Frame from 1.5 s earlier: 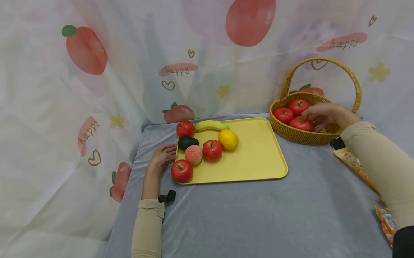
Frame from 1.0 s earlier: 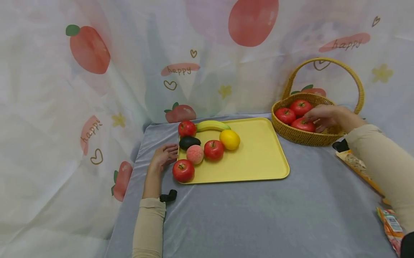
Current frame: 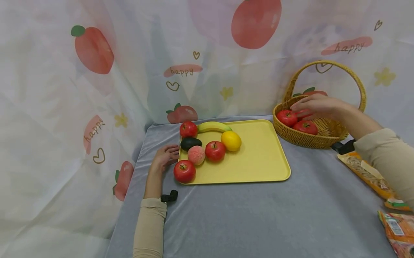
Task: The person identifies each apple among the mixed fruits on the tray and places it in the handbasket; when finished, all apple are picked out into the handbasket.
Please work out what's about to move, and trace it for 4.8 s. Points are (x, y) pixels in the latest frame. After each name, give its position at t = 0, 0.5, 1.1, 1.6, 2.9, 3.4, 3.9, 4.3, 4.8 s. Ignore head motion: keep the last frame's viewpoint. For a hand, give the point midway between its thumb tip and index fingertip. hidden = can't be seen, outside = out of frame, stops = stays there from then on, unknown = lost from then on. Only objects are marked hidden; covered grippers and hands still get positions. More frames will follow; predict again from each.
right hand: (297, 109) (281, 114) (263, 122) (249, 127) (228, 141) (227, 142) (222, 143) stops

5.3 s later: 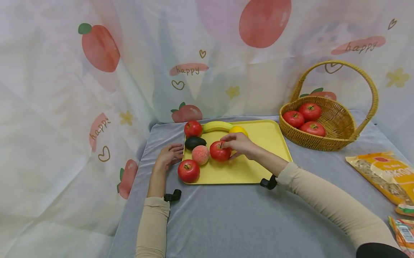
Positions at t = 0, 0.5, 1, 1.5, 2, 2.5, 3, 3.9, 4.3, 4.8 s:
red apple: (220, 151) (223, 149) (226, 146) (228, 145) (232, 143) (237, 142) (242, 142) (251, 139) (256, 138) (262, 133)
right hand: (229, 143) (231, 140) (235, 139) (237, 137) (241, 135) (246, 135) (250, 134) (260, 131) (264, 130) (271, 126)

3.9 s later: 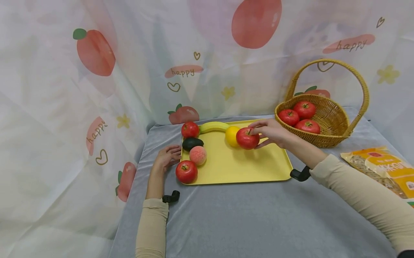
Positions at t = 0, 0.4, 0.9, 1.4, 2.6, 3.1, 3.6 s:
red apple: (247, 138) (252, 137) (258, 132) (264, 129) (284, 122) (291, 119) (298, 117)
right hand: (256, 130) (260, 129) (266, 125) (272, 121) (293, 113) (300, 110) (306, 108)

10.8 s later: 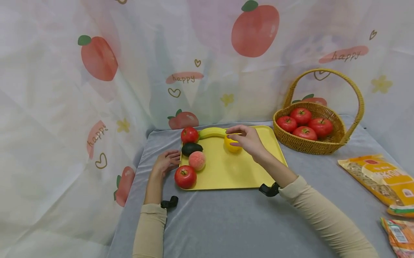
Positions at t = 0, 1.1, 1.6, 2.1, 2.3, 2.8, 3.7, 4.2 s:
right hand: (235, 134) (204, 154) (199, 161) (196, 165) (194, 167) (192, 168) (192, 166) (195, 163)

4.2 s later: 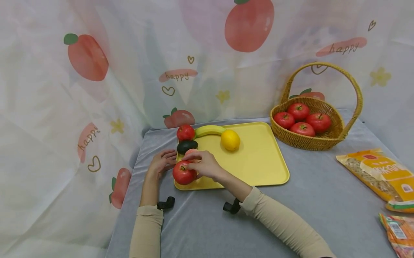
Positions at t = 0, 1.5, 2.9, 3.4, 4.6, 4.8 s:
red apple: (184, 172) (204, 150) (224, 134) (230, 133) (262, 126) (268, 124)
right hand: (191, 163) (212, 141) (234, 126) (240, 124) (274, 117) (280, 115)

